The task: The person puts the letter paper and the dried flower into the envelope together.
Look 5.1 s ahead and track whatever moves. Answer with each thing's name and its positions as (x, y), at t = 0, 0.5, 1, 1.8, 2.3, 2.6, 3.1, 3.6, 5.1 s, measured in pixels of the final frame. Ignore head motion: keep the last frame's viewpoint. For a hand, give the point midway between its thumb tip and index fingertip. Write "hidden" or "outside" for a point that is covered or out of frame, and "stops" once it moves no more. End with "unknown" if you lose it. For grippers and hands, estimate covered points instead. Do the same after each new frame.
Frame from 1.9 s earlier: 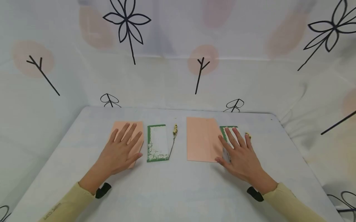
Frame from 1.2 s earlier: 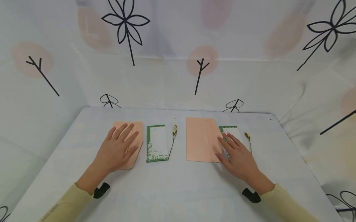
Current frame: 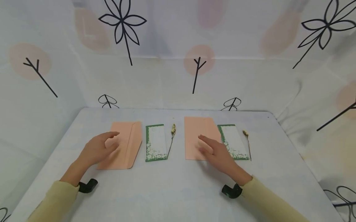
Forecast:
left hand: (123, 139) (129, 143) (133, 146) (136, 147) (136, 147) (135, 148) (134, 147) stops
right hand: (205, 143) (189, 145) (172, 146) (148, 145) (136, 145) (135, 146) (136, 154) (134, 155) (133, 155)

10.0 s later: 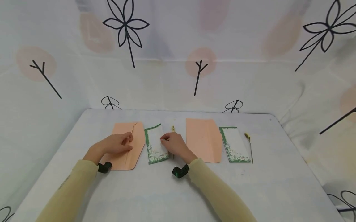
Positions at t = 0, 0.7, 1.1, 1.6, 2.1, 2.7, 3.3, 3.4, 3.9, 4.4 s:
green-bordered letter paper: (156, 144) (155, 144) (156, 142) (154, 138) (147, 138) (142, 142) (138, 144) (138, 144) (137, 144) (134, 145)
right hand: (166, 141) (167, 144) (168, 143) (166, 138) (159, 139) (154, 142) (149, 144) (149, 144) (148, 144) (143, 146)

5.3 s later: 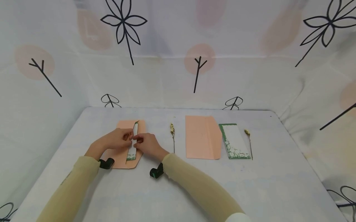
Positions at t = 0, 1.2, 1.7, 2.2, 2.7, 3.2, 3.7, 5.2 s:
right hand: (137, 142) (139, 140) (141, 139) (139, 140) (139, 139) (139, 141) (140, 142) (162, 133)

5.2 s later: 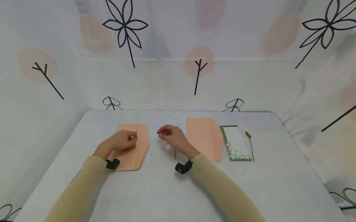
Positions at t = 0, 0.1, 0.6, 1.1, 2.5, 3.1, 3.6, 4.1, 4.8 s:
dried yellow flower with stem: (175, 143) (175, 143) (175, 143) (172, 141) (164, 145) (167, 140) (168, 138) (167, 138) (161, 138)
right hand: (163, 135) (167, 135) (176, 138) (176, 143) (174, 146) (176, 143) (175, 142) (175, 142) (167, 142)

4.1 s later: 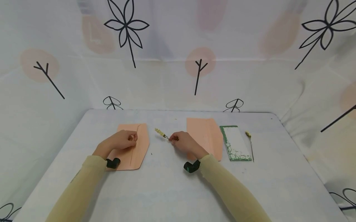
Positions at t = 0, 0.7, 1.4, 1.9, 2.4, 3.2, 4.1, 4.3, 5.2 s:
dried yellow flower with stem: (167, 138) (161, 137) (151, 135) (141, 137) (138, 139) (136, 140) stops
right hand: (175, 142) (167, 142) (155, 140) (144, 143) (141, 143) stops

